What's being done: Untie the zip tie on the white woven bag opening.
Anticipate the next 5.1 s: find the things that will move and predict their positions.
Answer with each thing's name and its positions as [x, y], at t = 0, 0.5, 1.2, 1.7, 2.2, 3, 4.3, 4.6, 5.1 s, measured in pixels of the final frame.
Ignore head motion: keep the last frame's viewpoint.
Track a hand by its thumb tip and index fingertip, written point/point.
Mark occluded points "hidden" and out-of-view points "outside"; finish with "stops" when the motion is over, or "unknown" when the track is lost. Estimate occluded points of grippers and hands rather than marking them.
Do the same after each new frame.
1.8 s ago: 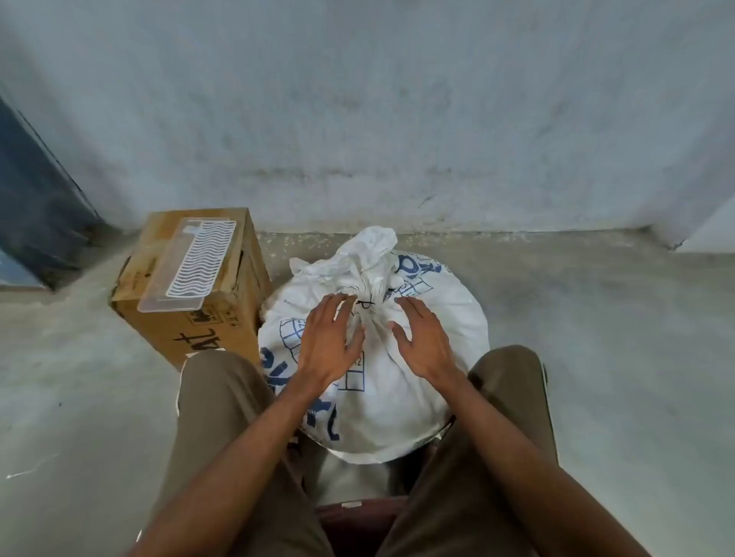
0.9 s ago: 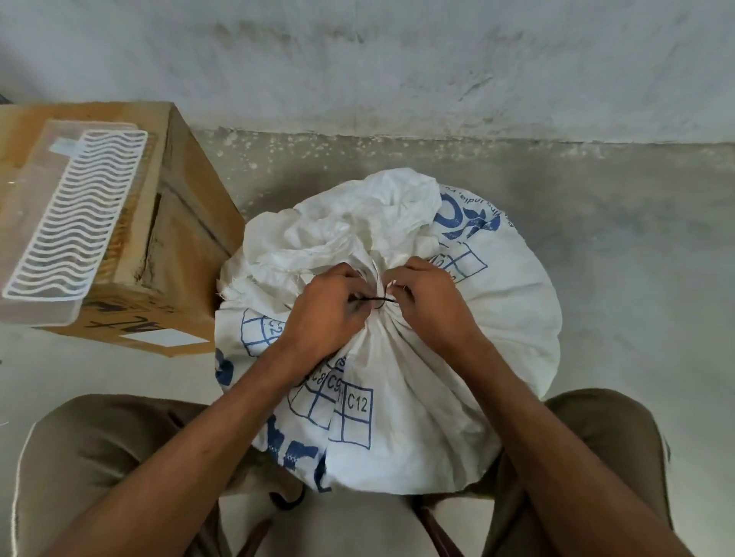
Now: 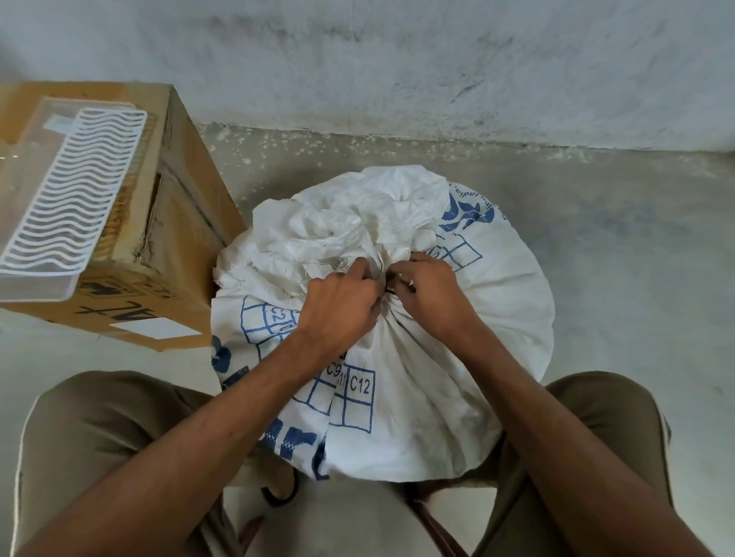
black zip tie: [389, 288] [388, 293] [385, 296] [383, 296] [386, 292] [375, 282] [368, 282] [375, 283] [374, 283]
left hand: [381, 293]/[374, 288] [377, 298]/[379, 292] [373, 294]/[378, 290] [371, 290]/[380, 286] [369, 288]/[382, 284] [371, 280]/[358, 280] [348, 292]/[356, 288] [358, 277]/[367, 280] [357, 283]/[369, 279]
right hand: [398, 281]/[388, 284] [396, 285]/[392, 284] [400, 290]/[398, 288] [402, 289]/[396, 291] [400, 288]/[405, 296] [386, 286]/[380, 281] [382, 285]/[380, 281] [385, 284]/[386, 285] [388, 286]/[388, 286]

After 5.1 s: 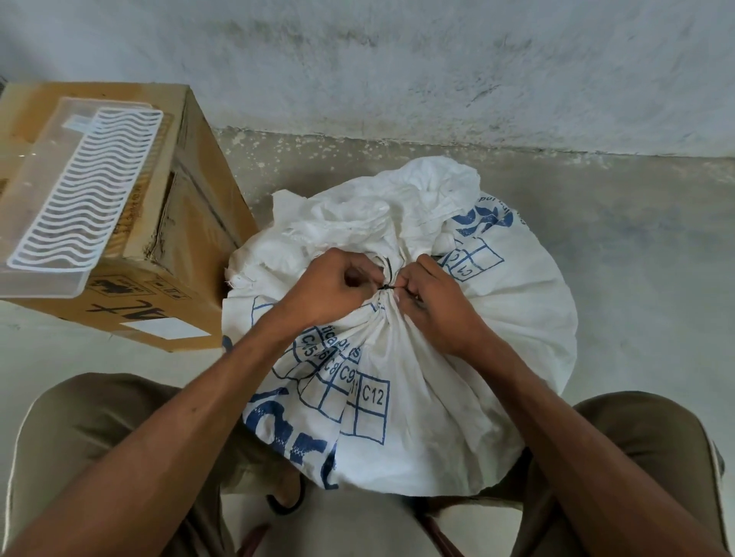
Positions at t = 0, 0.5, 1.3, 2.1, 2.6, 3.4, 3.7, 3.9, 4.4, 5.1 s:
black zip tie: [387, 286] [392, 284] [394, 275] [393, 275] [393, 272] [408, 269] [429, 289] [458, 335] [450, 381] [54, 146]
white woven bag with blue print: [397, 330] [400, 331] [398, 327] [396, 329] [396, 327] [397, 322] [397, 315] [399, 321] [403, 306] [403, 306]
left hand: [370, 287]/[382, 282] [381, 286]/[386, 282] [384, 278]/[379, 275] [377, 269]/[375, 284] [377, 271]/[375, 285] [377, 257]/[367, 262] [369, 295]/[352, 245] [370, 329]/[374, 284] [376, 395]/[384, 382] outside/[2, 189]
right hand: [402, 290]/[402, 290] [404, 289]/[403, 287] [408, 284]/[408, 284] [404, 286]/[405, 287] [405, 282]/[405, 284] [415, 279]/[417, 281] [430, 297]/[429, 298] [456, 333]/[465, 353] [543, 315]/[519, 334] [118, 98]/[112, 118]

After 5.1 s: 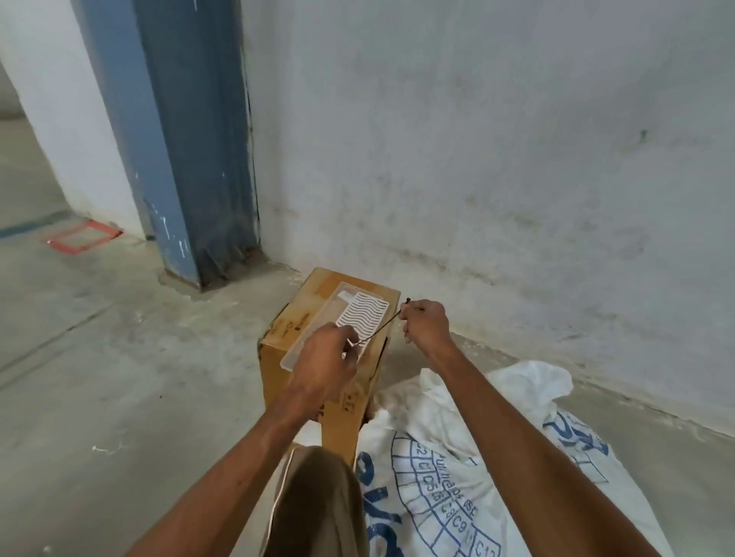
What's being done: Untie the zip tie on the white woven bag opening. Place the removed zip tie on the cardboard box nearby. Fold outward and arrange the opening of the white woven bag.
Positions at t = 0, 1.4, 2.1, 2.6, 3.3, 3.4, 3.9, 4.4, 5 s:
black zip tie: [385, 324] [329, 342] stops
white woven bag with blue print: [494, 477] [494, 477] [483, 509] [482, 513] [489, 517] [491, 519] [493, 521] [505, 543] [502, 537]
left hand: [358, 345]/[360, 335] [392, 378]/[390, 358] [489, 474]/[484, 457] [504, 461]/[495, 453] [506, 534]/[509, 543] outside outside outside outside
right hand: [408, 310]/[400, 315] [415, 360]/[409, 358] [529, 489]/[524, 475] [527, 469]/[533, 454] [522, 546]/[552, 526] outside outside [661, 524]/[596, 529] [597, 472]/[584, 475]

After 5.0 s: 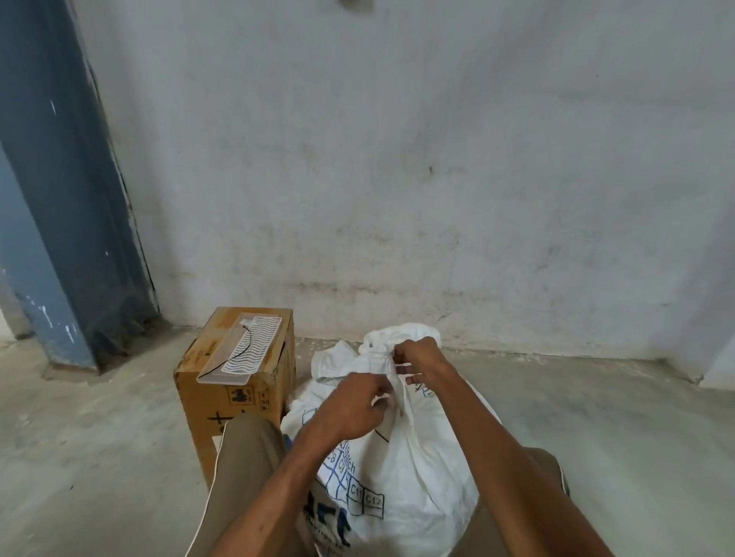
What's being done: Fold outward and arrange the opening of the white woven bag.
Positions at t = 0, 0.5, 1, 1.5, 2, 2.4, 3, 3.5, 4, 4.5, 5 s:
white woven bag with blue print: [390, 448] [391, 442] [388, 424] [402, 388] [396, 386] [395, 383] [404, 379] [409, 377] [399, 382] [396, 367] [399, 372]
left hand: [385, 397]/[394, 394] [384, 373]/[389, 366] [379, 347]/[386, 345] [393, 319]/[396, 281] [402, 296]/[388, 287] [403, 310]/[402, 292] [396, 288]/[393, 280] [375, 288]/[369, 296] [375, 320]/[364, 317] [369, 282]/[372, 286] [385, 282]/[388, 283]
right hand: [393, 354]/[392, 361] [410, 339]/[410, 356] [414, 344]/[420, 341] [414, 309]/[416, 305] [460, 301]/[474, 288] [431, 291]/[440, 282] [429, 290]/[427, 275] [451, 295]/[448, 259] [443, 294]/[434, 285] [424, 270]/[426, 268] [433, 274]/[430, 274]

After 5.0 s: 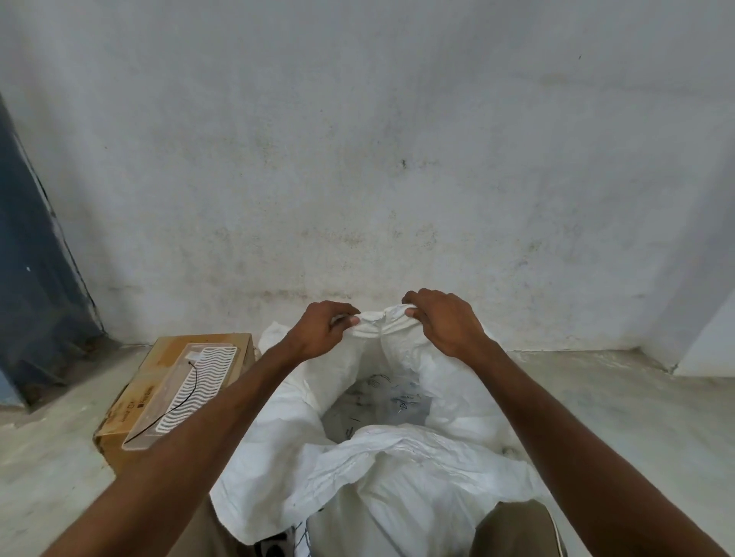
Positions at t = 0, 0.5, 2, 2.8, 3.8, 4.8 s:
white woven bag with blue print: [373, 442] [381, 446] [387, 444] [400, 444] [408, 452] [400, 460]
left hand: [353, 317]/[357, 315] [373, 335]/[369, 318] [381, 326]/[376, 336] [412, 319]/[410, 331] [427, 333]/[428, 348] [458, 385]/[452, 362]
right hand: [411, 305]/[407, 305] [404, 313]/[407, 331] [418, 324]/[440, 343] [455, 322]/[455, 348] [469, 339]/[481, 355] [499, 300]/[474, 327]

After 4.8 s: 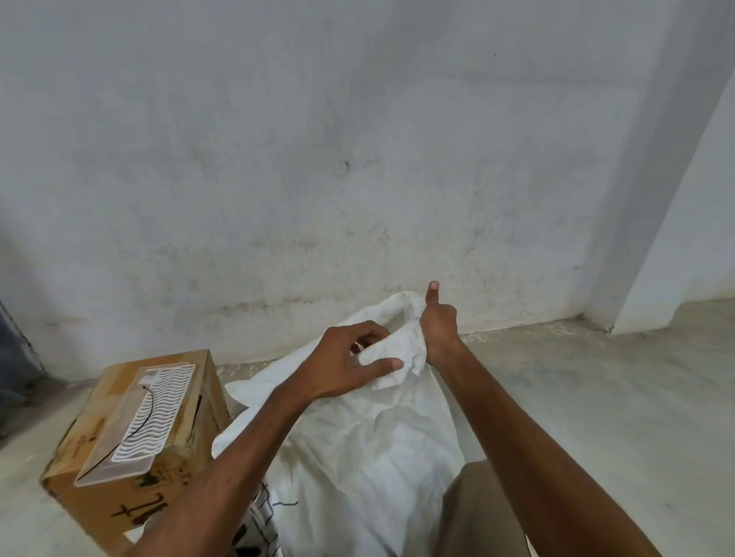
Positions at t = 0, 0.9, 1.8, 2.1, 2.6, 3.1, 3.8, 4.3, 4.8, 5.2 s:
white woven bag with blue print: [358, 442] [345, 502] [346, 509] [340, 502] [335, 502] [338, 502] [334, 504] [333, 516] [339, 522] [343, 519]
left hand: [401, 362]/[394, 344] [349, 369]/[356, 358] [340, 385]/[344, 378] [343, 405]/[332, 400] [321, 414]/[320, 380] [313, 398]/[302, 392] [308, 437]/[309, 414] [318, 428]/[315, 409] [315, 434]/[303, 424] [318, 462]/[314, 433]
right hand: [436, 283]/[418, 311] [393, 363]/[394, 352] [387, 372]/[386, 365] [402, 362]/[393, 370] [393, 388]/[379, 361] [417, 381]/[394, 374] [409, 395]/[399, 392] [351, 416]/[345, 407] [349, 438]/[340, 406] [362, 441]/[357, 436]

